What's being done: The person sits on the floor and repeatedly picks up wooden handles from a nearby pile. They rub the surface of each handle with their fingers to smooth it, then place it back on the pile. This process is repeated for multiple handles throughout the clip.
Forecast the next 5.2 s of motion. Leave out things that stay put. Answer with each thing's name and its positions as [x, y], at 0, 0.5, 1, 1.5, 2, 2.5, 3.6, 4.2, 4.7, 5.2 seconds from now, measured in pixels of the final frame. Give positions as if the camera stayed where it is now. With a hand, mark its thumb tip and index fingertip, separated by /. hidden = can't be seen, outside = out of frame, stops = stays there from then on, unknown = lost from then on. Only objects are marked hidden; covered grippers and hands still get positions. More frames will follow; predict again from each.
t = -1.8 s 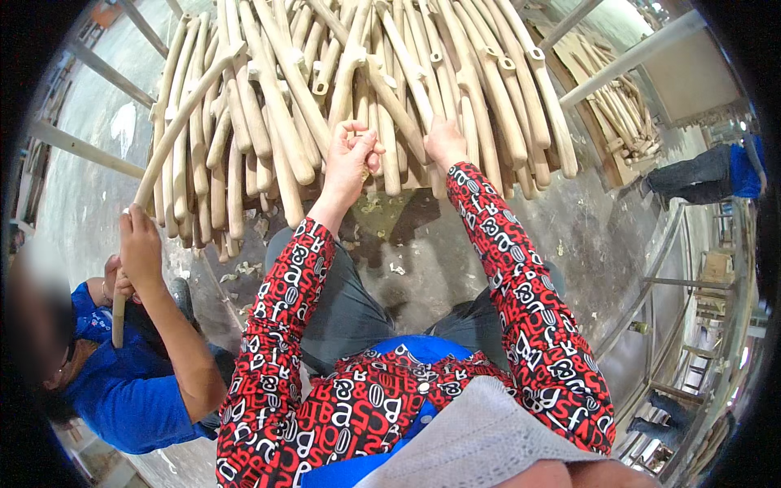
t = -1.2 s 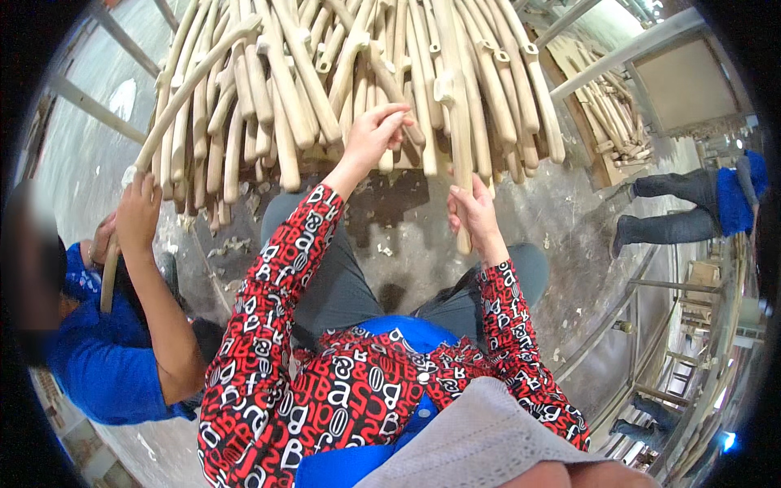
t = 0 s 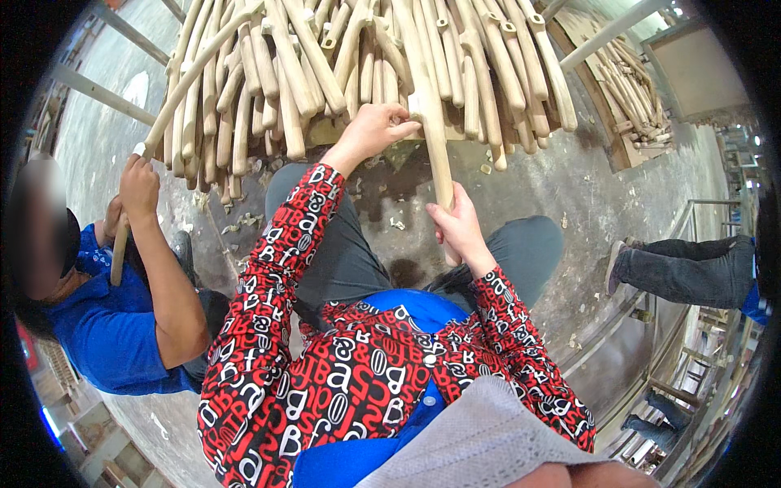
curved wooden handle: [427, 104] [425, 98] [425, 92] [412, 89] [429, 91] [429, 94] [430, 108] [425, 125] [430, 131] [435, 135]
left hand: [416, 122]/[406, 120] [408, 113]/[401, 114] [408, 107]/[402, 109] [401, 107]/[399, 110] [383, 83]/[389, 84] [411, 96]/[406, 93] [417, 109]/[417, 111] [410, 125]/[402, 126] [410, 125]/[417, 127] [424, 143]/[426, 139]
right hand: [429, 206]/[437, 186] [431, 206]/[444, 182] [424, 201]/[442, 175] [415, 198]/[437, 166] [419, 200]/[427, 175] [423, 205]/[424, 184] [446, 227]/[438, 193] [442, 241]/[440, 213] [444, 240]/[440, 224] [446, 239]/[442, 223]

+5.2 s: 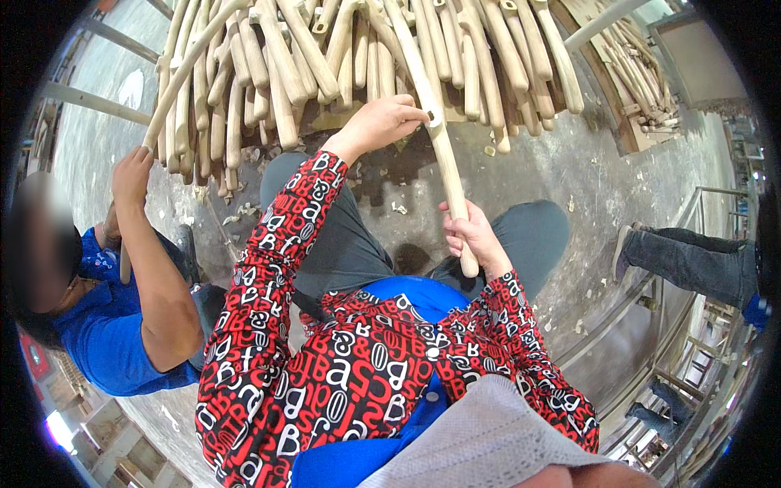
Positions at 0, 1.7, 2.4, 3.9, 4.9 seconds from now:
curved wooden handle: [433, 116] [433, 115] [435, 119] [454, 71] [419, 76]
left hand: [421, 125]/[424, 120] [424, 117]/[419, 123] [419, 124]/[415, 132] [439, 98]/[438, 98] [414, 81]/[409, 76]
right hand: [447, 224]/[443, 207] [441, 223]/[444, 204] [444, 222]/[450, 202] [447, 198]/[437, 174] [448, 198]/[427, 180]

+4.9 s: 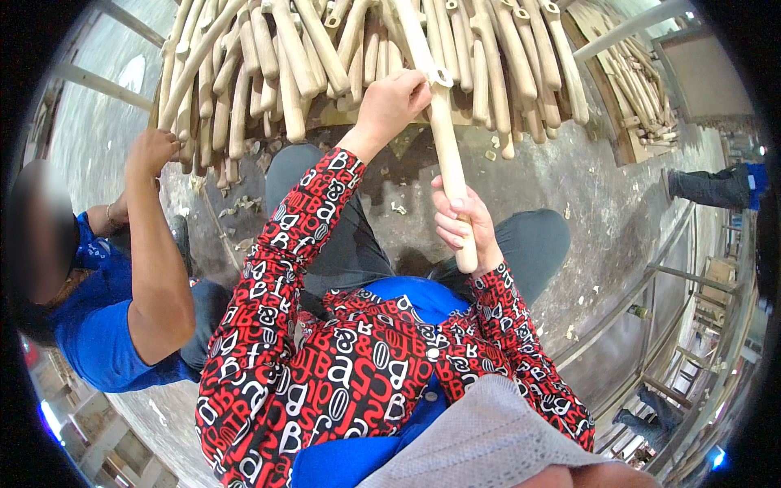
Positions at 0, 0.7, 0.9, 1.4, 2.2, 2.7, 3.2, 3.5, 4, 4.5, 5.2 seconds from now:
curved wooden handle: [436, 81] [444, 98] [449, 101] [435, 112] [451, 103] [439, 102] [463, 102] [461, 102] [462, 102] [445, 106] [481, 110]
left hand: [429, 84]/[424, 80] [392, 75]/[402, 75] [437, 97]/[439, 85] [422, 81]/[419, 74] [436, 99]/[433, 96] [393, 81]/[411, 84] [445, 106]/[448, 109] [444, 108]/[442, 108] [449, 123]/[441, 128] [417, 79]/[423, 94] [432, 85]/[443, 94]
right hand: [456, 201]/[436, 183] [470, 233]/[449, 211] [482, 233]/[456, 214] [470, 245]/[450, 226] [464, 236]/[451, 214] [449, 225]/[454, 200] [465, 211]/[482, 186] [464, 212]/[480, 187] [460, 215]/[468, 193] [457, 217]/[468, 193] [501, 238]/[469, 220]

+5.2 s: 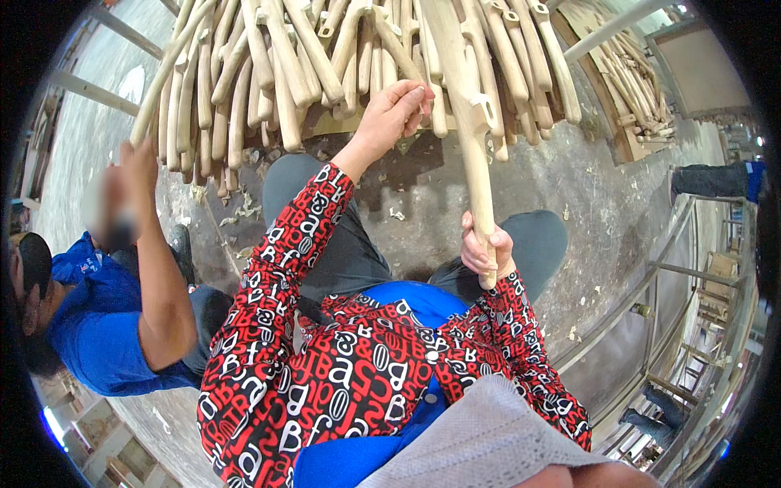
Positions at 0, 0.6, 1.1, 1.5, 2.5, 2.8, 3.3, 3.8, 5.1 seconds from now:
curved wooden handle: [470, 112] [437, 116] [442, 129] [442, 136] [448, 127] [444, 131] [427, 141] [458, 118] [467, 109]
left hand: [420, 90]/[431, 99] [430, 113]/[435, 98] [430, 125]/[440, 116] [437, 135]/[453, 120] [412, 109]/[421, 114] [417, 120]/[425, 131] [411, 137]/[411, 141] [413, 124]/[418, 114] [435, 126]/[428, 126]
right hand: [495, 238]/[462, 221] [472, 234]/[449, 222] [465, 253]/[452, 240] [480, 256]/[462, 246] [458, 231]/[467, 209] [460, 224]/[474, 202] [458, 229]/[470, 207] [463, 219]/[476, 199] [466, 214]/[480, 199]

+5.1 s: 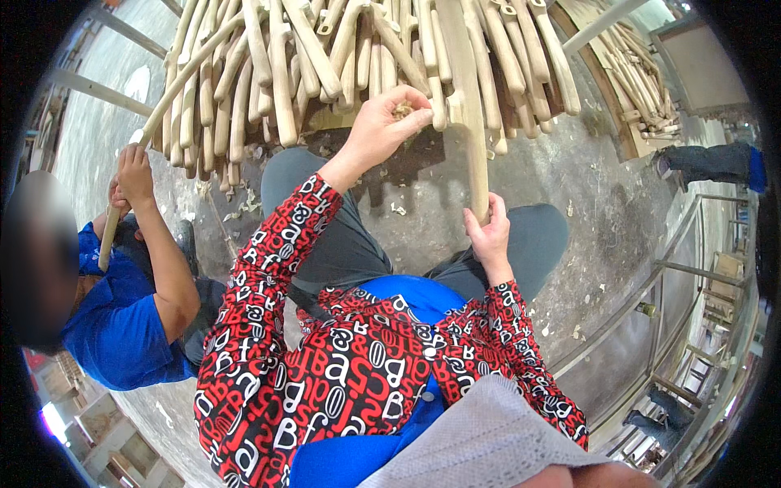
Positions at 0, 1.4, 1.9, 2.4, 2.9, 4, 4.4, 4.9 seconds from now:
curved wooden handle: [467, 104] [452, 116] [457, 112] [463, 105] [453, 105] outside hidden hidden
curved wooden handle: [383, 32] [383, 32] [383, 32] [383, 32] [383, 32] [383, 32] [392, 21] [422, 1]
left hand: [432, 119]/[425, 118] [435, 111]/[432, 118] [437, 112]/[436, 109] [441, 112]/[442, 111] [430, 107]/[424, 104] [448, 137]/[453, 144] [424, 100]/[426, 109] [397, 82]/[392, 85]
right hand: [466, 210]/[481, 196] [461, 217]/[479, 197] [462, 212]/[480, 193] [466, 209]/[484, 191] [465, 209]/[483, 192] [563, 25]/[565, 10] [425, 92]/[435, 72] [449, 75]/[453, 72]

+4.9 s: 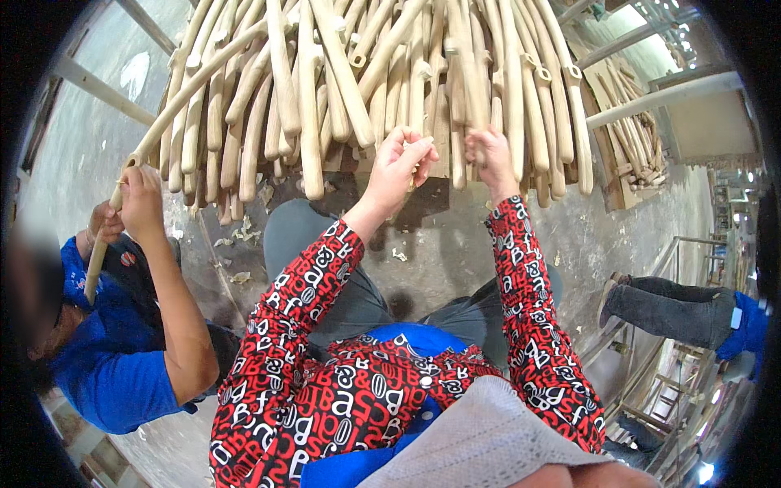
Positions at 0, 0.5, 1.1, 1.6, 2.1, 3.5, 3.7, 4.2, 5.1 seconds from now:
curved wooden handle: hidden hidden [483, 55] [481, 63] [479, 91] [447, 114] [451, 110] [441, 110] [456, 99]
left hand: [426, 141]/[420, 143] [463, 165]/[464, 171] [460, 150]/[463, 149] [437, 126]/[435, 130] [453, 100]/[450, 92] [427, 124]/[424, 123] [430, 121]/[428, 121] [431, 119]/[422, 113] [443, 163]/[437, 157]
right hand: [468, 129]/[471, 125] [460, 141]/[462, 125] [490, 109]/[490, 104] [478, 156]/[481, 142] [463, 215]/[487, 184] [455, 237]/[472, 207] [452, 236]/[473, 206] [451, 232]/[469, 202] [455, 223]/[477, 193]

